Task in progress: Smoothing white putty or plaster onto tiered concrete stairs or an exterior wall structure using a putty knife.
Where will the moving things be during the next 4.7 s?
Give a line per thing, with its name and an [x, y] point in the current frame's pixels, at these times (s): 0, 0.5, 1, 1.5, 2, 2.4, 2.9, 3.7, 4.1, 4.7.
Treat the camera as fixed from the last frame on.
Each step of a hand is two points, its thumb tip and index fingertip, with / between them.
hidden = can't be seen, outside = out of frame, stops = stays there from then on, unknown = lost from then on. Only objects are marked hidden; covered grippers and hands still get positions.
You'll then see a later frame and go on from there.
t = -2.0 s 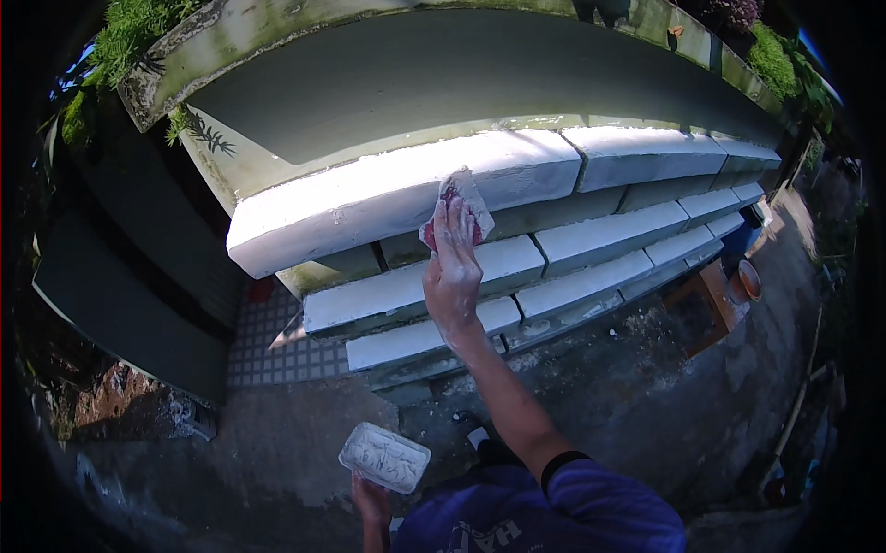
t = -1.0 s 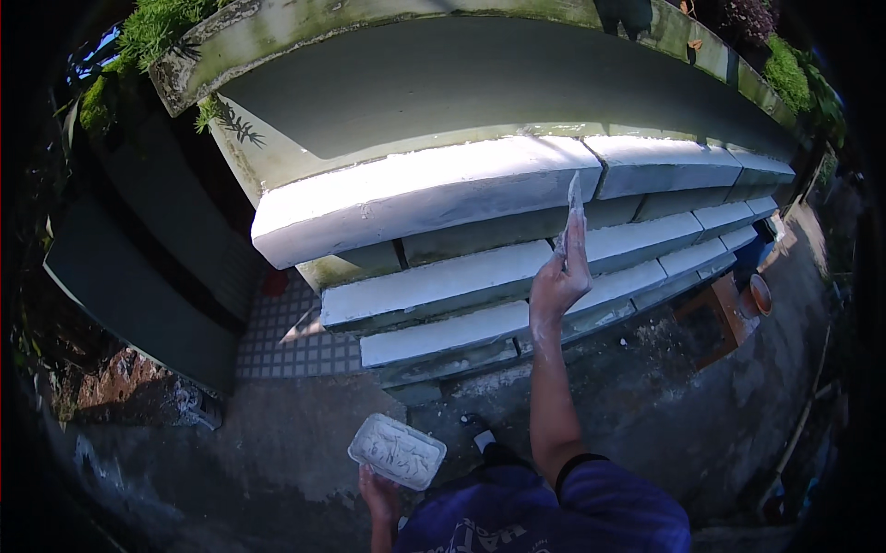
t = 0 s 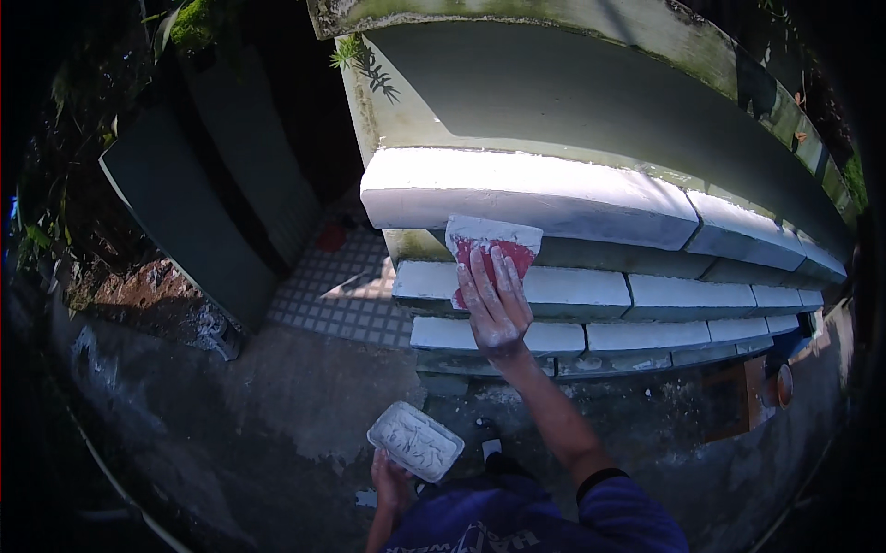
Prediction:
red plastic putty scraper: [491, 252] [463, 253] [440, 269] [422, 237] [597, 235] [390, 235] [580, 229] [441, 307] [393, 406] [396, 439]
rectangular plastic tub of white putty: [415, 441] [399, 449] [381, 458] [369, 462] [352, 481] [353, 468] [333, 476] [342, 475] [370, 443] [395, 430]
left hand: [382, 452]/[386, 442] [365, 462]/[372, 450] [349, 472]/[355, 460] [337, 478]/[343, 464] [324, 500]/[330, 485] [324, 487]/[330, 473] [310, 492]/[317, 478] [319, 493]/[326, 481] [338, 460]/[341, 447] [367, 445]/[365, 425]
right hand: [472, 289]/[460, 264] [462, 291]/[440, 263] [449, 299]/[422, 274] [418, 273]/[397, 243] [572, 256]/[591, 230] [386, 267]/[371, 234] [550, 254]/[559, 221] [446, 320]/[424, 301] [409, 406]/[403, 385] [412, 438]/[400, 416]

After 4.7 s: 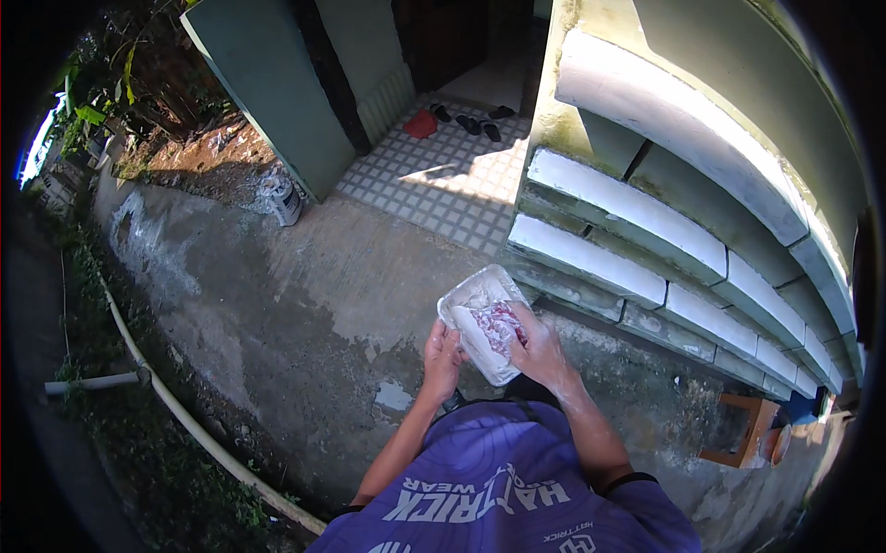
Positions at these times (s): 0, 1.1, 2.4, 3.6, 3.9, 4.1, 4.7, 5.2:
red plastic putty scraper: [493, 329] [505, 313] [622, 192] [575, 170] [641, 145] [599, 177] [574, 171] [557, 153]
rectangular plastic tub of white putty: [485, 321] [496, 326] [443, 347] [443, 357] stops
left hand: [451, 331]/[451, 309] [474, 330]/[464, 305] [413, 353]/[412, 343] [409, 363]/[409, 352] stops
right hand: [511, 333]/[506, 305] [513, 300]/[504, 293] [623, 219]/[634, 188] [574, 202]/[561, 164] [617, 175]/[615, 143] [581, 198]/[576, 171] [571, 192]/[560, 161] [559, 184]/[543, 146]

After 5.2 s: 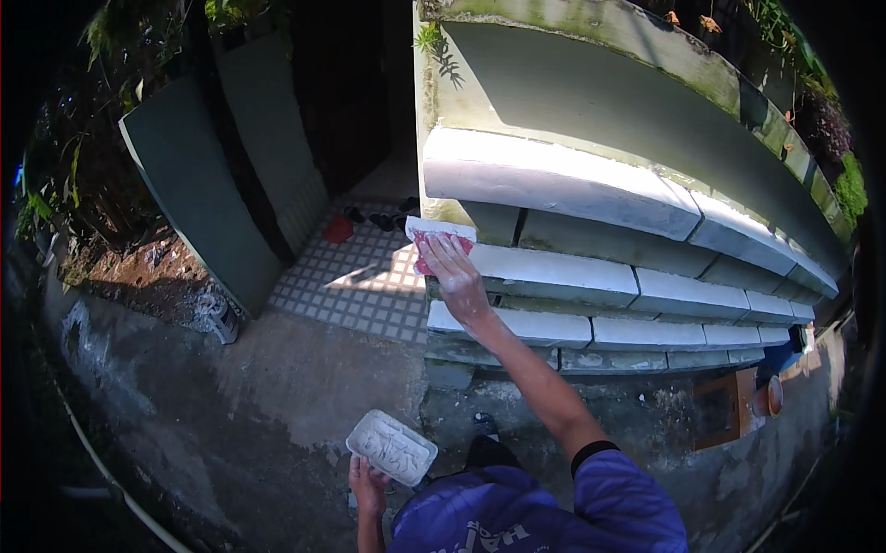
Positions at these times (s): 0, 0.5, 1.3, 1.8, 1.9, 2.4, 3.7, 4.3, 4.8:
red plastic putty scraper: [440, 242] [419, 238] [449, 242] [406, 211] [426, 215] [437, 207] [486, 426] [580, 376] [595, 358]
rectangular plastic tub of white putty: [392, 447] [388, 448] [378, 445] [367, 450] [366, 450] [374, 443] [452, 432] [542, 389] [575, 365]
left hand: [361, 459]/[362, 449] [359, 460]/[360, 450] [344, 458]/[350, 445] [337, 464]/[346, 448] [335, 465]/[344, 448] [341, 458]/[353, 440] [422, 438]/[422, 424] [510, 389]/[509, 378] [553, 366]/[543, 356]
right hand: [449, 268]/[426, 240] [434, 260]/[413, 234] [455, 271]/[442, 240] [410, 240]/[398, 203] [441, 246]/[438, 210] [434, 234]/[425, 197] [490, 438]/[492, 418] [594, 381]/[591, 366] [607, 361]/[602, 347]

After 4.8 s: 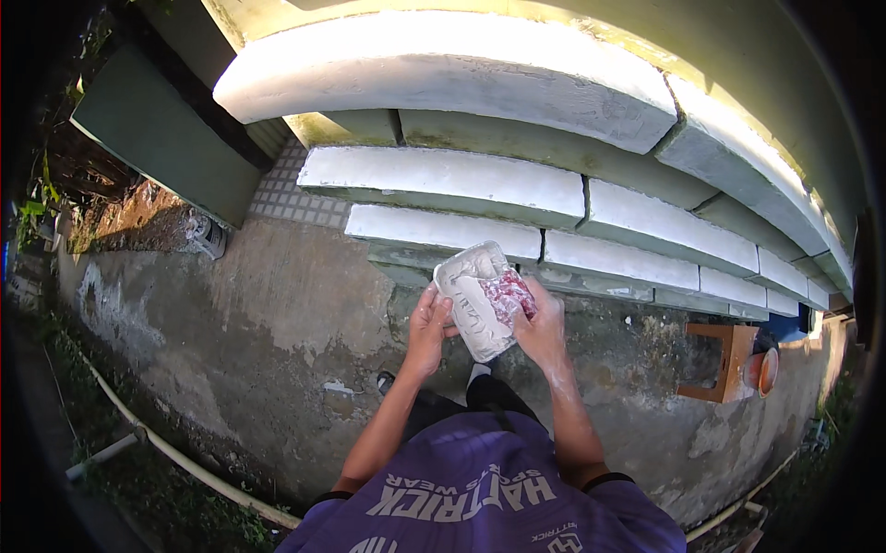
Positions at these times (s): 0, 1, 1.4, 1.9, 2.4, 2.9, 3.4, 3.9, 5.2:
red plastic putty scraper: [500, 300] [496, 297] [528, 277] [609, 247] [461, 178] [669, 150] [532, 122] [632, 142] [455, 177]
rectangular plastic tub of white putty: [482, 301] [487, 292] [467, 312] [405, 348] [380, 339] [373, 334] [370, 331] [363, 336] [358, 342]
left hand: [446, 301]/[445, 282] [452, 301]/[441, 277] [432, 322]/[422, 304] [371, 360]/[375, 349] [343, 345]/[348, 336] [336, 338]/[342, 327] [331, 335]/[338, 325] [326, 341]/[335, 331] [324, 347]/[332, 338]
right hand: [518, 307]/[514, 287] [511, 305]/[512, 272] [533, 280]/[541, 261] [593, 268]/[611, 246] [462, 221]/[453, 184] [653, 190]/[690, 147] [511, 164]/[541, 110] [596, 167]/[633, 126] [439, 212]/[427, 180]

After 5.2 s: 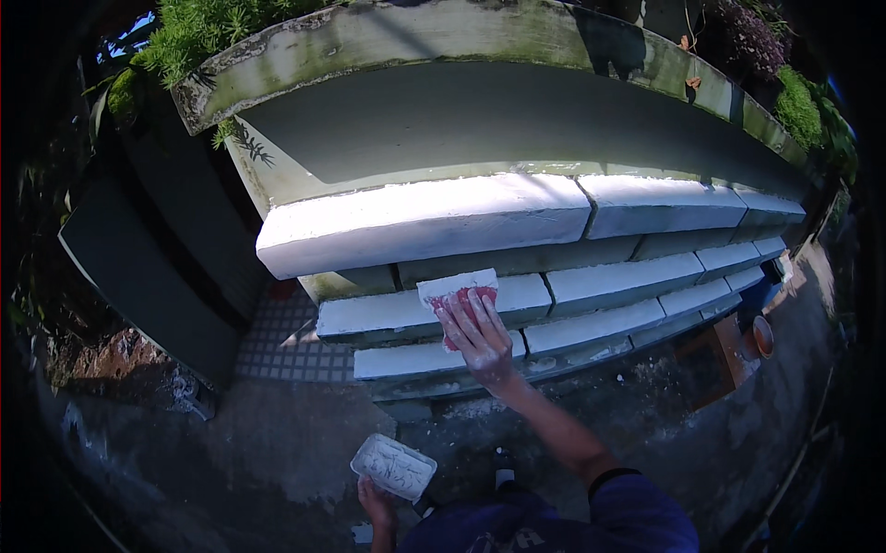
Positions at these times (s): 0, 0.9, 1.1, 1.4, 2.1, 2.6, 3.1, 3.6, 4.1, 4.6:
red plastic putty scraper: [460, 301] [518, 286] [556, 257] [542, 274] [502, 299] [473, 306] [448, 318] [444, 291] [442, 277] [571, 242]
rectangular plastic tub of white putty: [393, 467] [404, 456] [410, 456] [413, 455] [412, 459] [391, 461] [378, 450] [392, 452] [398, 450] [435, 425]
left hand: [364, 478]/[367, 470] [374, 467]/[378, 460] [379, 466]/[382, 460] [384, 466]/[387, 459] [381, 470]/[383, 462] [363, 475]/[367, 467] [350, 466]/[356, 454] [362, 466]/[367, 456] [367, 465]/[371, 455] [405, 438]/[399, 429]
right hand: [454, 330]/[441, 308] [520, 305]/[510, 285] [543, 287]/[536, 267] [537, 304]/[527, 283] [506, 322]/[492, 302] [476, 331]/[459, 314] [450, 334]/[434, 311] [442, 320]/[430, 297] [434, 314]/[423, 288] [556, 280]/[544, 249]

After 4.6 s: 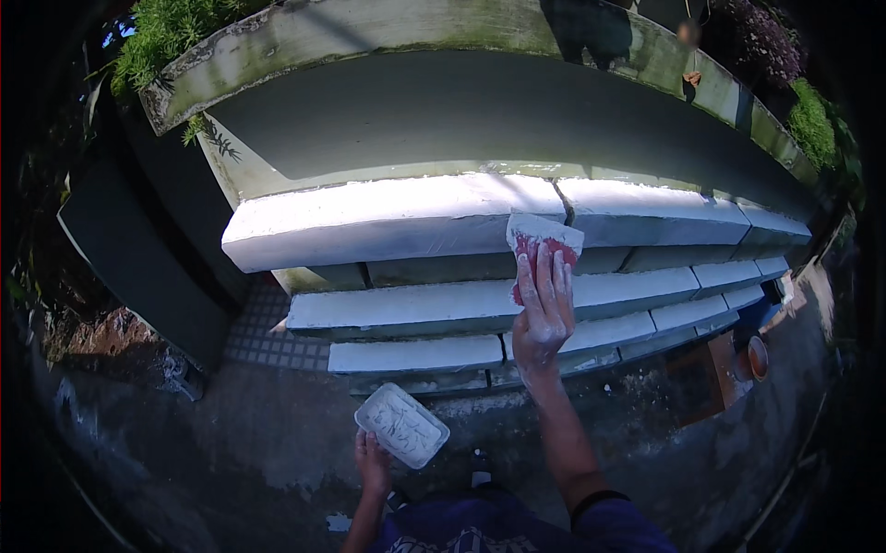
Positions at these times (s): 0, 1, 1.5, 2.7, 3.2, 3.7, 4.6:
red plastic putty scraper: [543, 250] [499, 248] [423, 297] [491, 301] [456, 303] [419, 307] [335, 252]
rectangular plastic tub of white putty: [401, 426] [402, 432] [394, 437] [375, 441] [391, 440] [369, 451] [318, 459]
left hand: [369, 436]/[366, 426] [373, 447]/[371, 439] [363, 450]/[363, 440] [343, 447]/[346, 438] [361, 452]/[363, 445] [343, 463]/[343, 456] [293, 472]/[297, 464]
right hand: [525, 291]/[510, 257] [492, 301]/[463, 271] [423, 335]/[407, 316] [489, 332]/[479, 316] [458, 332]/[438, 319] [428, 328]/[411, 312] [343, 284]/[313, 266]

